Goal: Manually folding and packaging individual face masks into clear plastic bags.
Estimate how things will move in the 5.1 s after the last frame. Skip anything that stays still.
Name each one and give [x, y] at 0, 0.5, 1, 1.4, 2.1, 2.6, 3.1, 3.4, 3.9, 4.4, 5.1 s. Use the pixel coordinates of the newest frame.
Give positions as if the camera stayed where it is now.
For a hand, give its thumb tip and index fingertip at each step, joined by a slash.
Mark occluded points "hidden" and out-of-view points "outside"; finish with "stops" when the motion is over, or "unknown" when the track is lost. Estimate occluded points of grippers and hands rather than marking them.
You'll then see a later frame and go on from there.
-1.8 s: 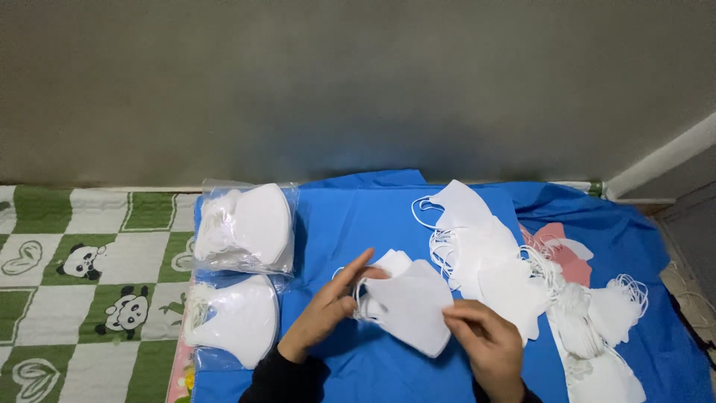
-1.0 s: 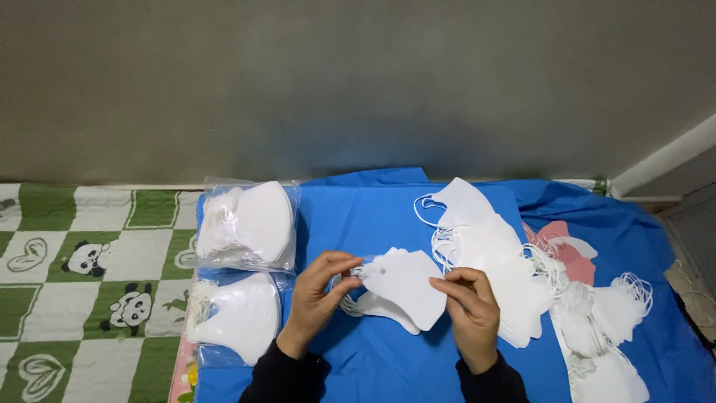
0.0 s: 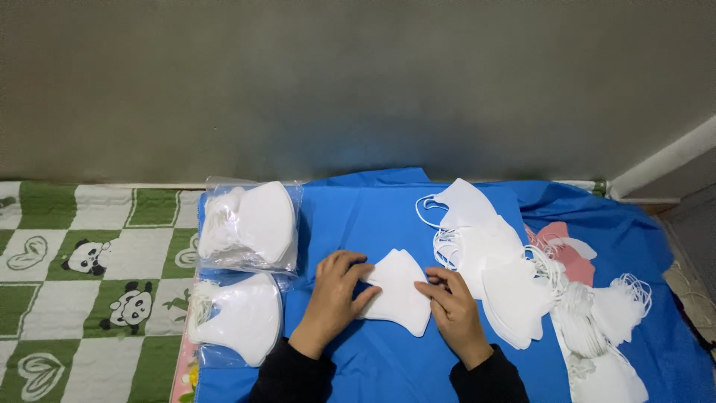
white face mask: [517, 296] [517, 296] [517, 296] [517, 296] [517, 296] [517, 296] [513, 288] [513, 281] [508, 300] [515, 310] [496, 285]
left hand: [378, 291]/[370, 270] [376, 297]/[370, 282] [372, 285]/[373, 279] [386, 330]/[385, 260] [393, 318]/[384, 270] [389, 324]/[386, 266] stops
right hand: [432, 300]/[415, 285] [410, 302]/[418, 261] [425, 285]/[415, 269] [411, 317]/[428, 273] [405, 322]/[412, 282] [484, 342]/[524, 302] [499, 312]/[493, 264] [498, 315]/[479, 277] [509, 294]/[476, 276] [512, 292]/[484, 279] [476, 320]/[485, 281]

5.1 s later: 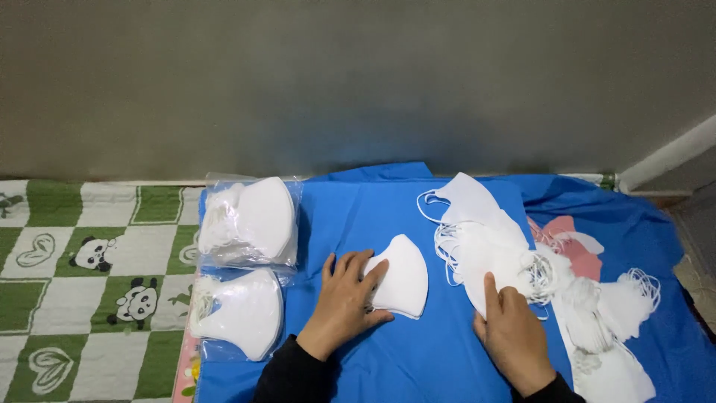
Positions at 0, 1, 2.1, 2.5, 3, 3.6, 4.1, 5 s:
white face mask: [500, 280] [510, 276] [395, 277] [394, 276] [397, 277] [397, 277] [397, 277] hidden
white face mask: hidden hidden [493, 277] [493, 277] [489, 269] [481, 272] [486, 265] [399, 275]
left hand: [391, 320]/[386, 266] [403, 312]/[386, 255] [356, 272]/[357, 264] [357, 277]/[359, 264] [352, 278]/[356, 255] [362, 281]/[363, 256] [368, 281]/[365, 255] [364, 274]/[367, 256]
right hand: [479, 315]/[489, 276] [516, 279]/[521, 268] [417, 285]/[424, 257] [419, 286]/[424, 260] [458, 284]/[481, 255] [471, 284]/[480, 257] [496, 286]/[500, 250] [431, 283]/[439, 252]

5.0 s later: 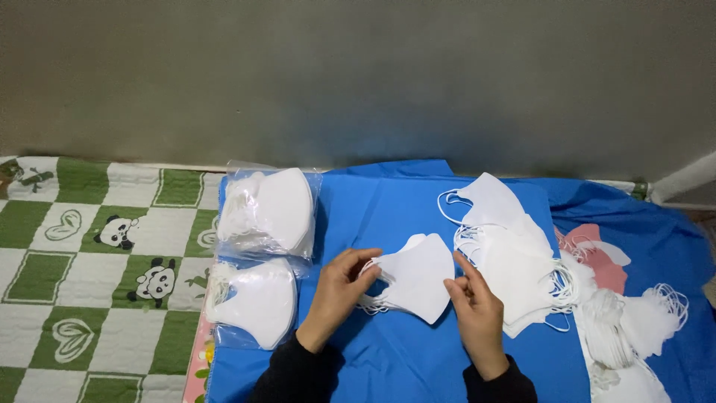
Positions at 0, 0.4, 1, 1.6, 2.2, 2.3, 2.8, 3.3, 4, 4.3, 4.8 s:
white face mask: [516, 283] [516, 283] [508, 274] [506, 276] [437, 304] [428, 287] [412, 276] [413, 277] [423, 266] stops
white face mask: hidden hidden hidden hidden [516, 280] [516, 280] [516, 280] [516, 280] [502, 277] [511, 283] [431, 283]
left hand: [379, 271]/[382, 254] [369, 271]/[370, 251] [372, 275]/[372, 251] [375, 276]/[373, 251] [390, 307]/[389, 237] [397, 302]/[389, 244] [370, 269]/[371, 251] [378, 273]/[383, 260] [385, 275]/[380, 254] [388, 275]/[379, 241] [400, 301]/[389, 243]
right hand: [447, 284]/[456, 253] [436, 280]/[447, 248] [479, 288]/[507, 260] [502, 290]/[512, 265] [470, 314]/[479, 276] [455, 297]/[464, 263] [435, 284]/[441, 255] [435, 283]/[430, 259] [486, 291]/[505, 262] [515, 294]/[521, 281] [458, 293]/[461, 269]

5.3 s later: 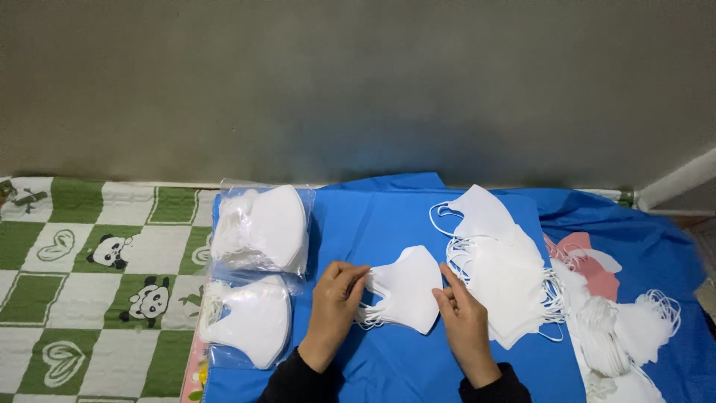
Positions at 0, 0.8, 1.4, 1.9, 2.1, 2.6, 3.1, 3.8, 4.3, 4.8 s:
white face mask: [512, 294] [508, 285] [506, 293] [439, 317] [412, 296] [404, 291] [410, 287] stops
white face mask: hidden hidden hidden [513, 291] [513, 291] [513, 291] [513, 291] [505, 284] [513, 293] [446, 324]
left hand: [365, 281]/[368, 269] [378, 287]/[377, 269] [380, 287]/[375, 269] [385, 320]/[386, 254] [380, 293]/[384, 266] [371, 286]/[373, 266] [368, 293]/[373, 268] [373, 292]/[371, 267] [377, 293]/[371, 264] [383, 321]/[385, 252]
right hand: [434, 295]/[442, 266] [470, 301]/[498, 270] [512, 313]/[525, 273] [471, 339]/[484, 297] [438, 304]/[448, 266] [428, 299]/[433, 271] [444, 306]/[451, 281] [476, 302]/[487, 263] [515, 310]/[536, 270] [476, 336]/[504, 292]

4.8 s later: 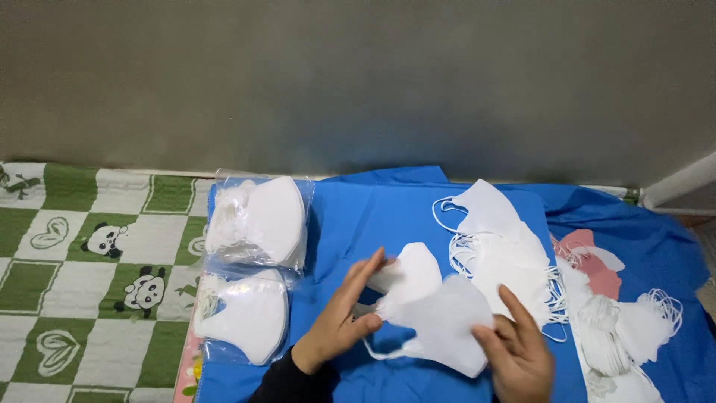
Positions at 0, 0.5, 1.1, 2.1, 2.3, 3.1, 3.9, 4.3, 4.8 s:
white face mask: [445, 324] [413, 288] [406, 288] [409, 286] [409, 286] [409, 286] hidden hidden hidden
white face mask: [517, 284] [517, 284] [517, 284] [501, 285] [498, 289] [504, 289] [419, 290] [410, 287] [409, 287]
left hand: [382, 321]/[385, 250] [369, 281]/[374, 267] [368, 286]/[373, 262] [365, 293]/[369, 259] [365, 293]/[369, 260] [371, 288]/[369, 260] [382, 293]/[378, 258] [364, 277]/[368, 264] [366, 283]/[368, 262]
right hand: [474, 336]/[503, 292] [438, 296]/[459, 258] [430, 291]/[437, 264] [490, 308]/[502, 275] [501, 312]/[493, 272] [514, 304]/[519, 280] [451, 295]/[448, 273] [438, 288]/[440, 262] [439, 288]/[447, 258]

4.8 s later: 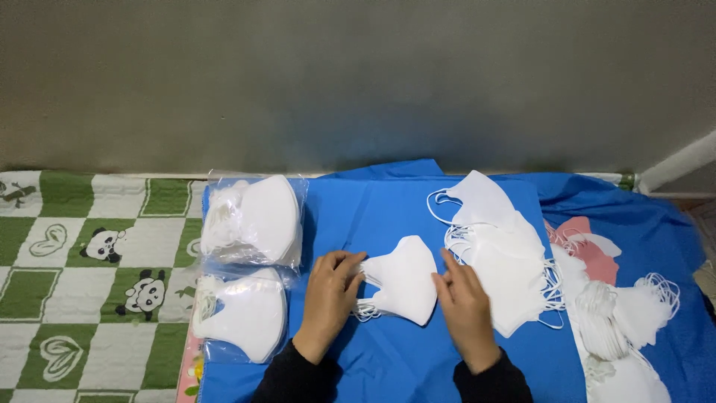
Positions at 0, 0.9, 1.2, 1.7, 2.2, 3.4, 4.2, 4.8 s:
white face mask: [511, 282] [504, 269] [497, 276] [502, 291] [414, 283] [407, 274] stops
white face mask: hidden hidden hidden hidden [510, 279] [510, 279] [494, 280] [449, 311]
left hand: [362, 278]/[364, 257] [366, 277]/[361, 253] [365, 278]/[360, 253] [384, 290]/[376, 248] [376, 283]/[376, 255] [369, 276]/[363, 250] [370, 276]/[366, 251] [389, 315]/[378, 242]
right hand: [435, 280]/[443, 250] [476, 283]/[480, 256] [490, 294]/[503, 255] [522, 322]/[518, 314] [449, 285]/[447, 264] [477, 301]/[492, 273] [501, 303]/[512, 269] [493, 338]/[504, 302]

